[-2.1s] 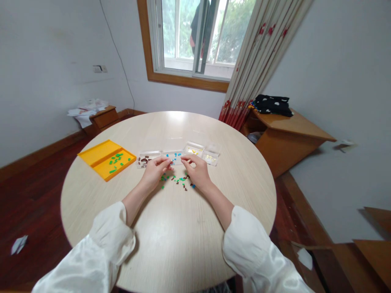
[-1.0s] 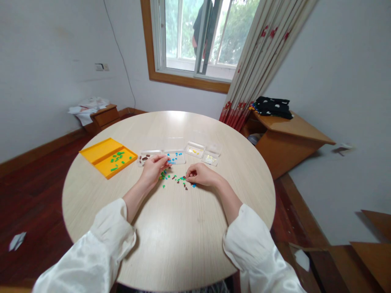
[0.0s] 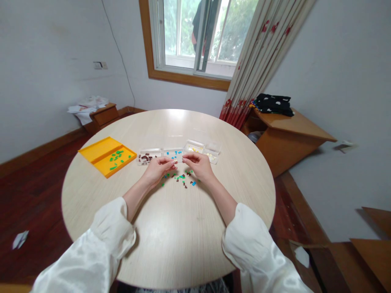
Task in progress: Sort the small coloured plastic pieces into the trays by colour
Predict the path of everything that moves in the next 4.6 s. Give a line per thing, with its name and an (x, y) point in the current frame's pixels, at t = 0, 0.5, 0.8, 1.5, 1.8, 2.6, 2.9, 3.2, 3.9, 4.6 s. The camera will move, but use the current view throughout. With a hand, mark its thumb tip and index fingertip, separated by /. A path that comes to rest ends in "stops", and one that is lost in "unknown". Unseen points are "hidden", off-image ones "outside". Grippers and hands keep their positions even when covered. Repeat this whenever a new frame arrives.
small white plastic piece: (183, 158) (176, 164) stops
right hand: (182, 160)/(181, 159) (176, 162)/(178, 160) (176, 163)/(179, 161) (174, 165)/(175, 165) (176, 163)/(175, 164) (177, 163)/(174, 163) stops

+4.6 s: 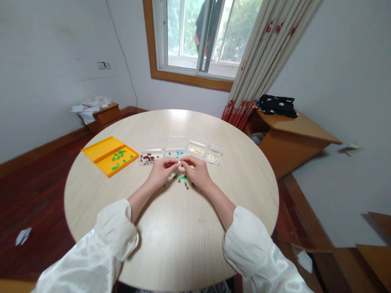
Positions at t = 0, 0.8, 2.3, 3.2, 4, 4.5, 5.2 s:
left hand: (183, 165)/(180, 164) (182, 166)/(182, 166) (179, 164)/(179, 168) (180, 166)/(180, 169) (181, 164)/(180, 164) (176, 160)/(172, 161) (175, 160)/(173, 160)
right hand: (181, 162)/(177, 163) (181, 162)/(179, 165) (181, 163)/(179, 166) (181, 163)/(178, 167) (182, 163)/(178, 166) (191, 160)/(187, 162) (192, 176)/(189, 178)

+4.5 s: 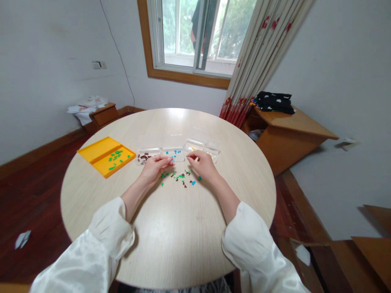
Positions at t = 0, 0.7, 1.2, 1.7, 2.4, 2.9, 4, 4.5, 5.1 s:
tiny cream plastic piece: hidden (186, 172) (184, 169) (210, 153) (209, 153) hidden hidden hidden hidden
left hand: (173, 159)/(169, 160) (172, 159)/(170, 159) (171, 159)/(168, 159) (171, 158)/(170, 159) (171, 160)/(172, 158) (175, 163)/(176, 161) (178, 167)/(175, 162) (177, 167)/(175, 161) (178, 165)/(177, 165)
right hand: (188, 158)/(185, 160) (190, 174)/(187, 177) (186, 169)/(183, 171) (215, 155)/(209, 153) (214, 156)/(207, 155) (192, 155)/(188, 153) (177, 165)/(171, 166) (176, 165)/(171, 166) (177, 162)/(174, 162)

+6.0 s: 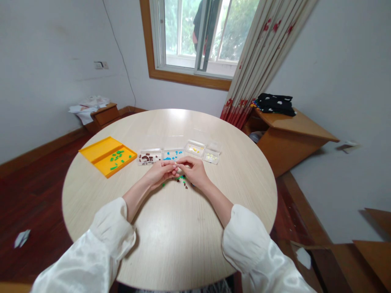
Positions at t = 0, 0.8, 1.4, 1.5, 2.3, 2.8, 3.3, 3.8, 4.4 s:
left hand: (179, 168)/(177, 168) (181, 166)/(176, 172) (183, 168)/(176, 176) (183, 168)/(177, 176) (181, 166)/(180, 171) stops

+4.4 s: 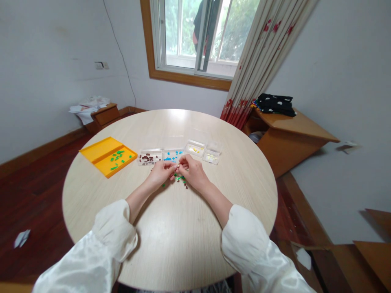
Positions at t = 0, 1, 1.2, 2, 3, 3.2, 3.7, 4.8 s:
left hand: (182, 166)/(179, 172) (177, 166)/(180, 166) (177, 166)/(179, 166) (177, 165)/(175, 166) (173, 171)/(180, 161) (174, 170)/(179, 162) (173, 167)/(178, 162) (174, 163)/(176, 162)
right hand: (179, 166)/(178, 164) (181, 164)/(181, 162) (184, 160)/(184, 159) (211, 149)/(208, 149) (198, 151)/(196, 154) (214, 146)/(212, 147) (214, 147)/(211, 144) (199, 152)/(199, 155)

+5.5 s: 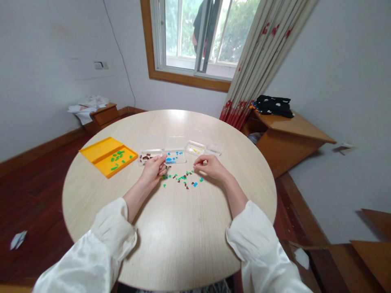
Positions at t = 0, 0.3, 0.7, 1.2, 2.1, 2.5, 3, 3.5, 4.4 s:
tiny cream plastic piece: hidden (190, 174) (191, 173) (211, 148) hidden hidden hidden hidden hidden
left hand: (170, 153)/(160, 162) (170, 154)/(160, 162) (169, 154)/(160, 162) (167, 154)/(159, 162) (166, 154)/(164, 158) (169, 155)/(166, 160) (181, 169)/(183, 168) (156, 149)/(157, 156) (122, 153)/(119, 154)
right hand: (195, 166)/(194, 168) (191, 178)/(189, 177) (191, 176)/(191, 177) (212, 148)/(211, 150) (193, 171)/(189, 169) (193, 168)/(192, 170) (181, 167)/(181, 170) (178, 172)/(175, 172) (178, 177)/(176, 178)

